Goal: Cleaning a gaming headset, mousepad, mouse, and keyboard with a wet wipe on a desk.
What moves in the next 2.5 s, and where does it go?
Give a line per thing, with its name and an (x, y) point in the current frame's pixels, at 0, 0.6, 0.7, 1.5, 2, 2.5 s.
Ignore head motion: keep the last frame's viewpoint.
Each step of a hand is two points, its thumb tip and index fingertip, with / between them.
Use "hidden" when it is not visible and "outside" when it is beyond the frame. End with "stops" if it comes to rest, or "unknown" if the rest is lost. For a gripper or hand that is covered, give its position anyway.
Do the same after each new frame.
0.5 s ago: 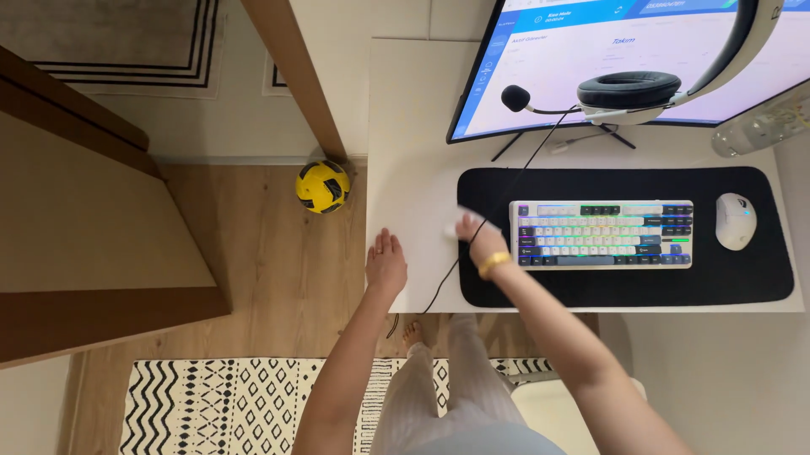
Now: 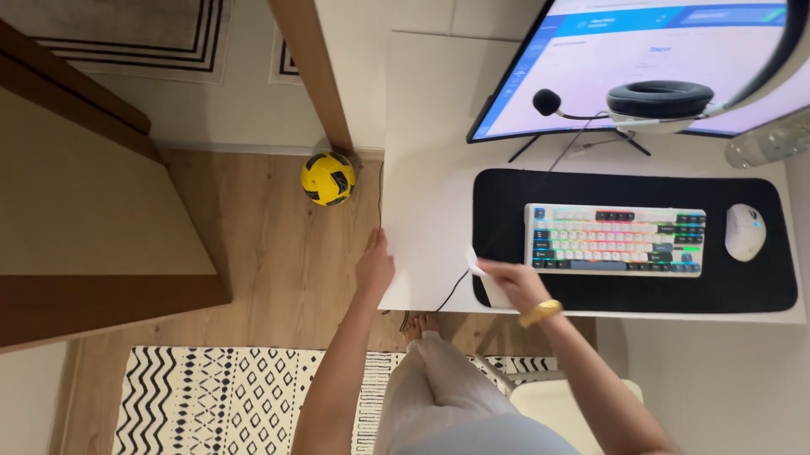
white wet wipe: (473, 262) (415, 159) (405, 171) (478, 203) (445, 167) (493, 144)
left hand: (391, 254)/(384, 227) (372, 272)/(359, 247) (371, 269)/(360, 244) (362, 264)/(368, 251) (364, 244)/(371, 230) (391, 212)/(396, 193)
right hand: (492, 276)/(476, 267) (389, 168)/(408, 137) (380, 188)/(392, 153) (443, 194)/(483, 182) (419, 178)/(432, 148) (462, 130)/(497, 122)

